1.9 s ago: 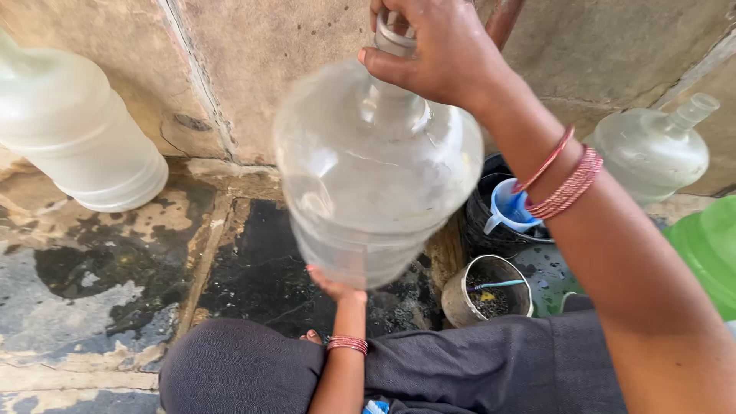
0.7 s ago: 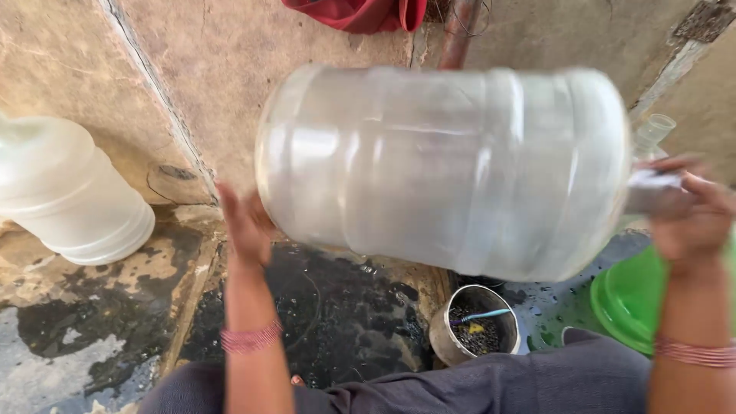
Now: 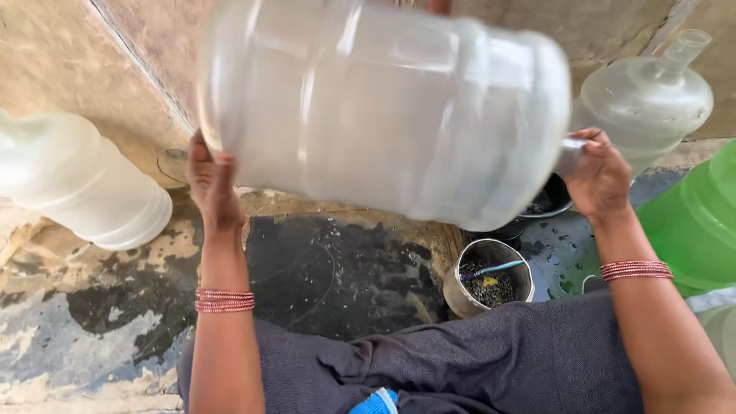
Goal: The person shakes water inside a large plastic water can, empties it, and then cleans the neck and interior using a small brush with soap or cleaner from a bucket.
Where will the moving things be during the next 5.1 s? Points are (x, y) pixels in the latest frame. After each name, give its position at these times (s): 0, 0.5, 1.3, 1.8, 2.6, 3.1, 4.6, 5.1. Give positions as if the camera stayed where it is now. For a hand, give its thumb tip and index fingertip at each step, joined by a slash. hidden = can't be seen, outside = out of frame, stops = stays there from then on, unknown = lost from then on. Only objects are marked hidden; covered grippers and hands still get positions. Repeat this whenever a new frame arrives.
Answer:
clear plastic water can: (385, 113) (375, 197) (377, 201) (355, 100) (313, 106) (312, 153) (434, 101) (376, 110)
left hand: (229, 158)/(215, 132) (284, 159)/(252, 165) (285, 167)/(265, 181) (153, 159)/(194, 136) (153, 165)/(139, 129) (157, 167)/(126, 128) (479, 76)/outside unknown
right hand: (593, 142)/(581, 138) (532, 194)/(520, 216) (526, 189)/(516, 207) (585, 137)/(571, 134) (551, 129)/(531, 134) (493, 201)/(474, 193) (414, 211)/(403, 204) (399, 221)/(387, 218)

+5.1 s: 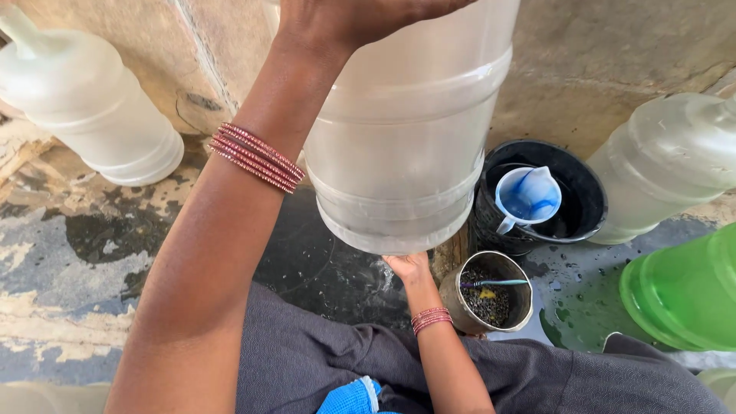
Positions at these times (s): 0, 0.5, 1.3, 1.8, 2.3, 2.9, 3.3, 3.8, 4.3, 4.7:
clear plastic water can: (405, 109) (464, 129) (402, 148) (323, 161) (345, 153) (492, 22) (473, 83) (452, 102) (362, 121) (342, 141)
right hand: (408, 223)/(396, 218) (412, 228)/(399, 219) (403, 224)/(387, 217) (431, 250)/(420, 255) (450, 283)/(466, 270) (389, 208)/(402, 192) (389, 219)/(402, 202) (405, 232)/(416, 219) (415, 257)/(426, 242) (415, 269)/(426, 251)

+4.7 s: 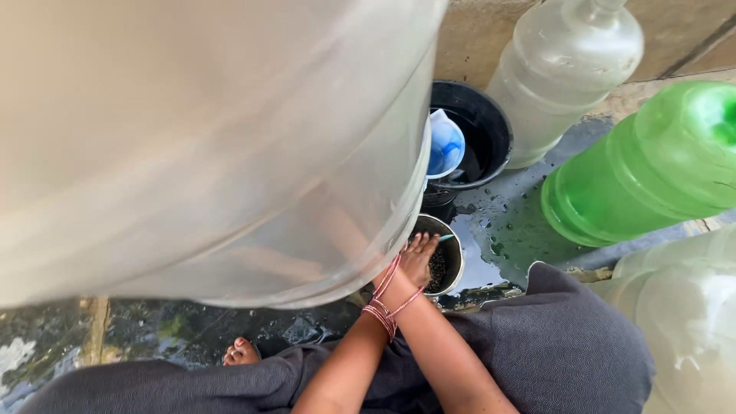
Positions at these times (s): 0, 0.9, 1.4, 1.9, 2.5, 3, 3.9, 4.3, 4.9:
clear plastic water can: (219, 132) (251, 70) (338, 39) (189, 28) (291, 33) (316, 39) (322, 25) (310, 69) (143, 79)
left hand: (421, 264)/(436, 235) (131, 141)/(182, 112) (13, 164)/(107, 117) (34, 196)/(137, 125) (91, 170)/(125, 85) outside/(10, 77) outside/(33, 80) (69, 164)/(117, 79) outside/(61, 96)
right hand: (343, 248)/(351, 226) (325, 207)/(337, 175) (335, 209)/(338, 170) (349, 191)/(349, 151) (337, 179)/(342, 146) (331, 165)/(338, 136) (312, 189)/(317, 165) (329, 193)/(335, 158) (315, 196)/(319, 157)

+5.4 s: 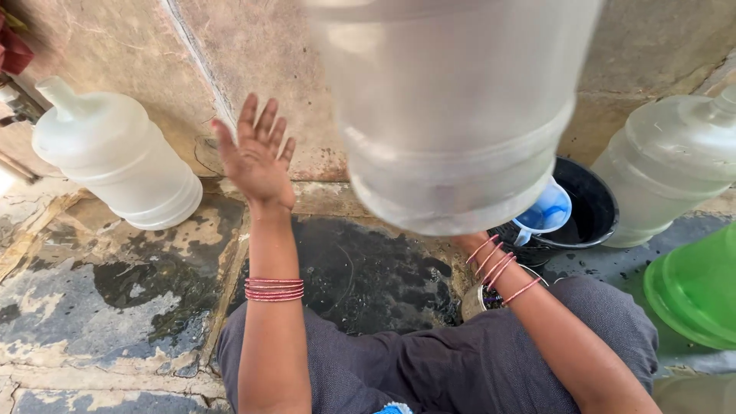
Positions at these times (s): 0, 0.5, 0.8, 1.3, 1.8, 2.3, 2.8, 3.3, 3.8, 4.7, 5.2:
clear plastic water can: (454, 103) (498, 108) (350, 115) (425, 112) (407, 100) (407, 117) outside outside outside (713, 278) (665, 292)
left hand: (221, 128)/(255, 94) (254, 127)/(280, 71) (210, 149)/(229, 100) (194, 143)/(205, 94) (235, 152)/(238, 95) (264, 206)/(206, 117) (408, 198)/(415, 134) (392, 198)/(399, 171) (403, 208)/(410, 187) (388, 227)/(385, 202) (371, 235)/(367, 212)
right hand: (422, 215)/(433, 184) (440, 214)/(454, 184) (428, 223)/(440, 189) (425, 217)/(442, 180) (424, 215)/(439, 175) (441, 227)/(464, 170) (612, 291)/(647, 281) (700, 267)/outside (585, 302)/(589, 284) outside outside

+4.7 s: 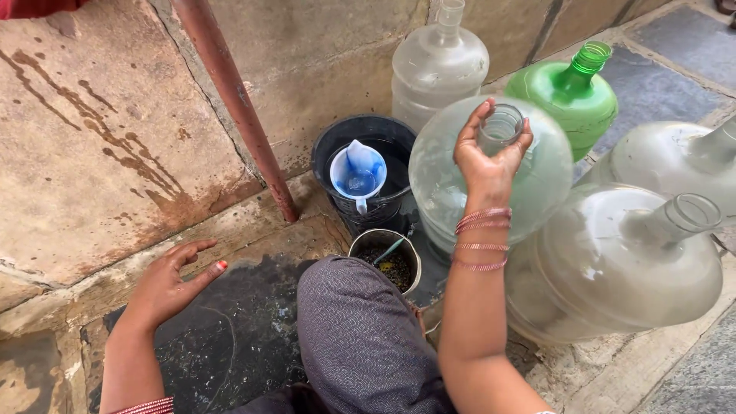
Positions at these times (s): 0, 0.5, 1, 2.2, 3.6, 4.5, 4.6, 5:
clear plastic water can: (489, 178) (482, 199) hidden hidden (469, 185) stops
frosted white plastic water can: outside outside outside hidden (178, 217) (175, 229) (176, 228) (186, 223)
left hand: (224, 269)/(214, 244) (215, 285)/(205, 262) (101, 291)/(78, 278) unknown
right hand: (530, 116)/(499, 104) (560, 123)/(539, 111) unknown

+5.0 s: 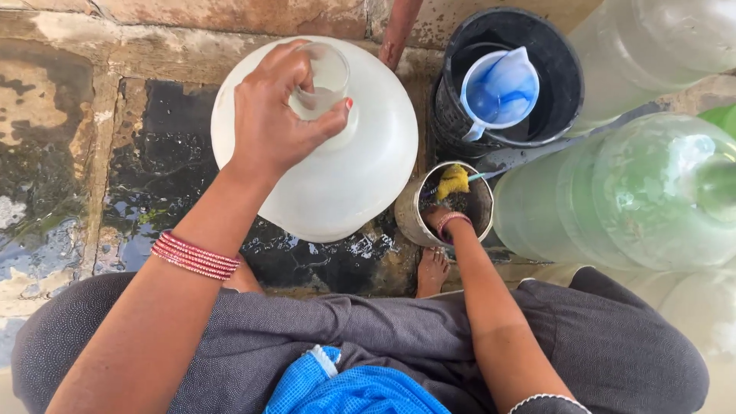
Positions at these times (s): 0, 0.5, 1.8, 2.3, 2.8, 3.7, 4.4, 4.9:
frosted white plastic water can: (316, 138) (316, 147) (240, 196) (171, 199) (160, 198) (217, 140) (275, 99) (260, 103)
handful of dark gravel: hidden (456, 207) (407, 47) (354, 35) (322, 38) hidden hidden hidden
left hand: (342, 105)/(297, 99) (343, 104)/(296, 99) (286, 40)/(339, 51) (278, 39)/(338, 48) (286, 39)/(341, 51) (312, 52)/(340, 61) (244, 49)/(256, 42) (270, 38)/(286, 36)
right hand: (419, 215)/(424, 214) (457, 188)/(450, 195) (434, 12)/(424, 10) outside outside/(315, 27) (476, 179)/(480, 182) (378, 218)/(378, 218) (404, 204)/(404, 196)

